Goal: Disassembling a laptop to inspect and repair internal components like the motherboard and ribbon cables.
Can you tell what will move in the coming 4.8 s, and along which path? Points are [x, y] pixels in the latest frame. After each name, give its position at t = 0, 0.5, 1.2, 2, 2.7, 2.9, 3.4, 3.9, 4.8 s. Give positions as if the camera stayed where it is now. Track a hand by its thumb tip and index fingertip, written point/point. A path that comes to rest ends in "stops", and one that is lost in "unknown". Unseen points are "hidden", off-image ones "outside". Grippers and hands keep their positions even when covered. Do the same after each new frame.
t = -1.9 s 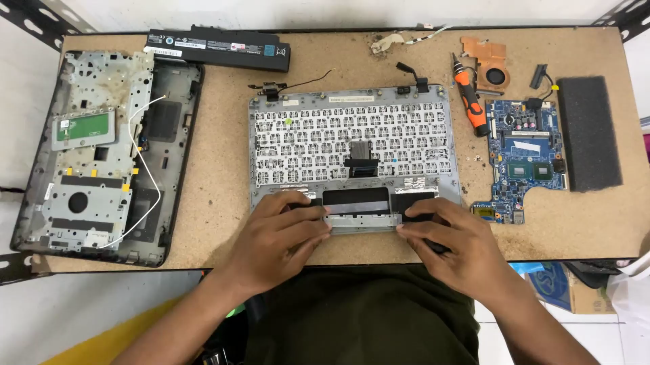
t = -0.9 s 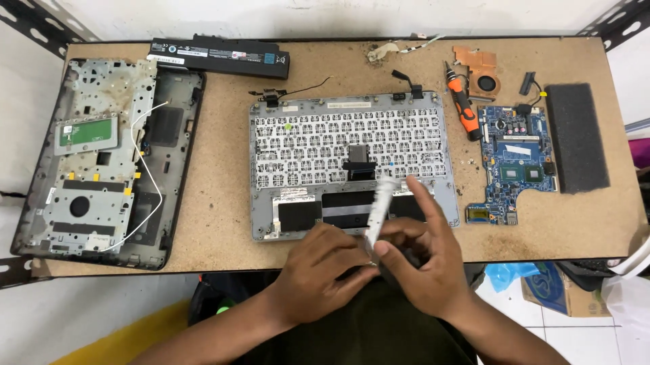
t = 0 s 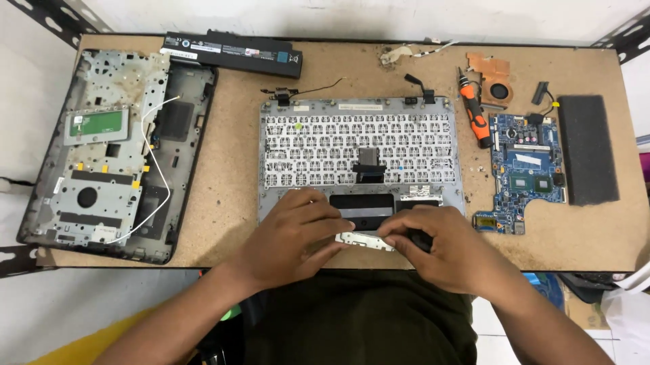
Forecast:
small silver metal touchpad bracket: [365, 240] [363, 227] [368, 228] [370, 230] [371, 229] [372, 229] [376, 227] [376, 226] [371, 217]
small black screwdriver: [418, 240] [438, 250] [436, 255] [432, 257] [430, 260] [429, 259] [440, 253] [441, 252] [443, 246]
left hand: [349, 243]/[351, 231] [338, 241]/[335, 225] [337, 237]/[335, 226] [344, 236]/[337, 229] [344, 236]/[348, 238] [347, 237]/[351, 238] [350, 235]/[358, 233] [362, 235]/[364, 236] [351, 230]/[352, 230]
right hand: [390, 236]/[372, 234] [406, 243]/[404, 225] [409, 238]/[405, 226] [409, 241]/[403, 235] [406, 239]/[402, 231] [408, 240]/[403, 232] [415, 234]/[416, 225] [417, 231]/[417, 222] [417, 234]/[413, 228]

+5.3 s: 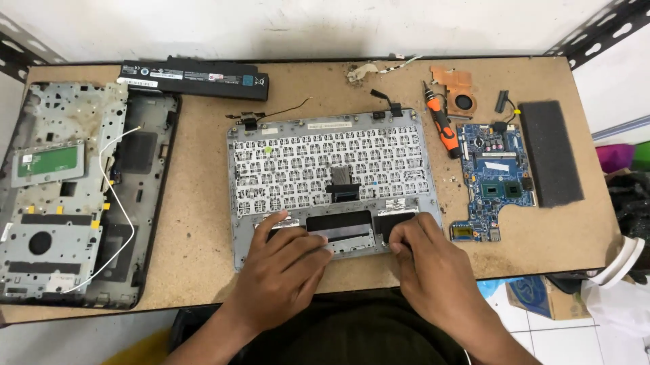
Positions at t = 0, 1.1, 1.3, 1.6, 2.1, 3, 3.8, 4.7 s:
small silver metal touchpad bracket: [342, 244] [354, 245] [352, 244] [353, 247] [353, 247] [353, 247] [357, 246] [366, 244]
left hand: [329, 260]/[332, 258] [342, 259]/[343, 256] [339, 256]/[342, 253] [343, 259]/[345, 257] [339, 260]/[344, 257] [336, 262]/[342, 256] [344, 265]/[348, 254] [362, 256]/[372, 241]
right hand: [404, 247]/[397, 251] [400, 243]/[400, 250] [405, 245]/[399, 248] [390, 253]/[383, 231] [385, 256]/[388, 227] [381, 254]/[384, 229] [380, 253]/[383, 238] [388, 254]/[389, 240]

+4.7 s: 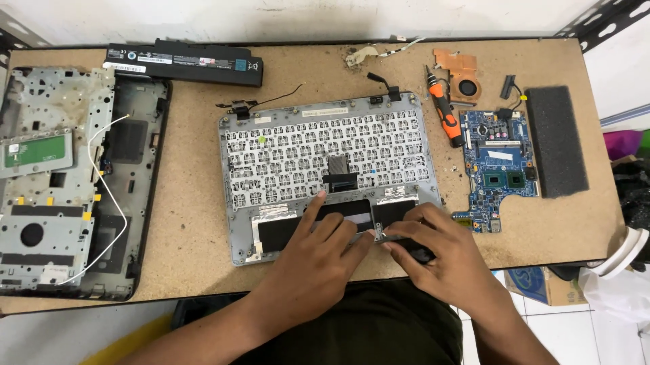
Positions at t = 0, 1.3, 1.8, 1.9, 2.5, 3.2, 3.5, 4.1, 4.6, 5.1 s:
small silver metal touchpad bracket: [364, 236] [366, 238] [353, 237] [354, 239] [327, 244] [325, 244] [323, 245] [321, 245] stops
small black screwdriver: [417, 251] [419, 266] [408, 260] [407, 259] [387, 264] hidden hidden hidden hidden hidden
left hand: [359, 249]/[370, 233] [360, 248]/[370, 236] [353, 253]/[360, 242] [339, 252]/[344, 244] [303, 259]/[293, 254] [301, 260]/[294, 254] [299, 258]/[293, 256] [299, 263]/[296, 255] [298, 260]/[293, 254] [293, 257]/[290, 252]
right hand: [385, 246]/[387, 232] [398, 247]/[388, 240] [378, 248]/[377, 236] [378, 248]/[376, 235] [353, 254]/[355, 243] [326, 257]/[313, 247] [328, 256]/[312, 246] [321, 258]/[312, 247] [317, 255]/[311, 247] [316, 255]/[312, 247]

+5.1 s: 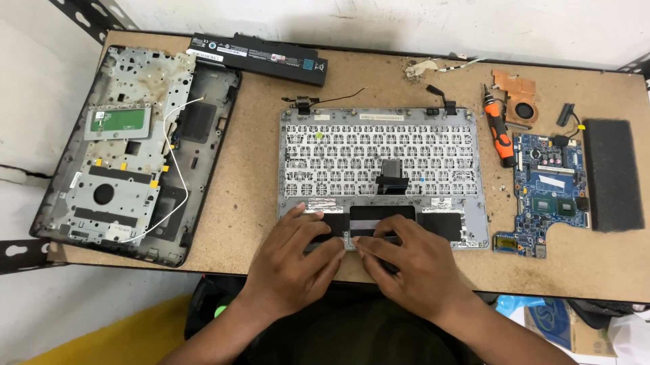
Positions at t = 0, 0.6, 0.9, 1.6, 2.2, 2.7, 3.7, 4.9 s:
small silver metal touchpad bracket: [366, 241] [358, 236] [360, 232] [366, 231] [361, 240] [355, 244] [372, 243] [391, 242]
small black screwdriver: hidden [398, 258] [398, 257] [404, 254] [400, 259] [392, 260] hidden [463, 260]
left hand: [342, 249]/[339, 244] [336, 246]/[334, 243] [332, 249]/[339, 238] [356, 252]/[355, 250] [339, 244]/[345, 242] [334, 241]/[336, 240] [342, 241]/[337, 239] [357, 267]/[362, 245]
right hand: [361, 252]/[358, 243] [367, 241]/[361, 228] [367, 241]/[362, 228] [374, 234]/[364, 224] [367, 240]/[359, 235] [363, 240]/[357, 242] [365, 254]/[358, 240] [438, 246]/[433, 235]

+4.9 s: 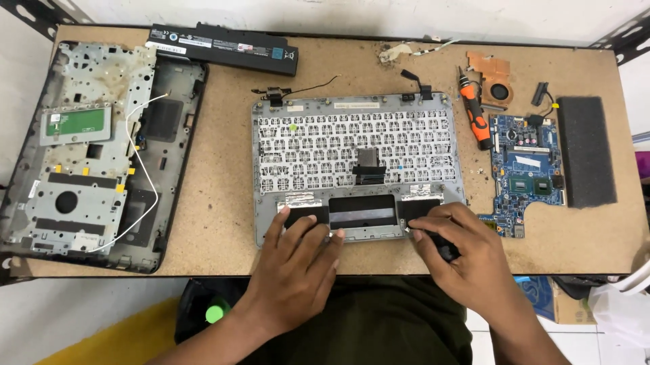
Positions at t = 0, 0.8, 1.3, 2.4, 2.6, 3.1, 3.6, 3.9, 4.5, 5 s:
small silver metal touchpad bracket: [370, 233] [367, 233] [364, 234] [404, 231] [406, 232] hidden hidden hidden [400, 234] [398, 232]
small black screwdriver: [441, 246] [429, 241] [431, 263] [439, 257] [440, 255] [440, 255] [435, 259] [430, 264] [438, 256] [440, 218]
left hand: [337, 260]/[341, 237] [343, 275]/[342, 235] [349, 291]/[355, 252] [401, 233]/[392, 228] [402, 232]/[394, 231] [401, 232]/[399, 232] [406, 234]/[396, 231] [402, 233]/[392, 231] [396, 245]/[382, 242] [393, 245]/[386, 236]
right hand: [416, 234]/[411, 224] [399, 238]/[404, 232] [402, 253]/[399, 234] [413, 244]/[414, 227] [413, 244]/[413, 227] [415, 243]/[414, 225] [415, 245]/[412, 232] [410, 249]/[409, 235] [412, 243]/[410, 227] [406, 223]/[436, 230]

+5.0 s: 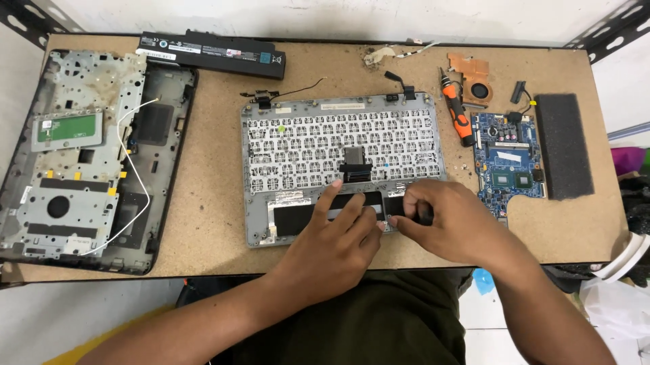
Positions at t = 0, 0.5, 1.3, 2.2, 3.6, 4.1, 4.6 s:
small silver metal touchpad bracket: [384, 227] [385, 226] [379, 227] [353, 229] [355, 230] stops
small black screwdriver: [424, 212] [418, 200] [412, 200] [409, 200] [413, 203] stops
left hand: [378, 239]/[372, 231] [382, 236]/[373, 231] [371, 247]/[369, 226] [309, 225]/[312, 200] [317, 228]/[310, 174] [325, 226]/[328, 178] [327, 228]/[331, 185]
right hand: [392, 218]/[420, 224] [392, 222]/[413, 231] [395, 222]/[408, 225] [394, 221]/[404, 227] stops

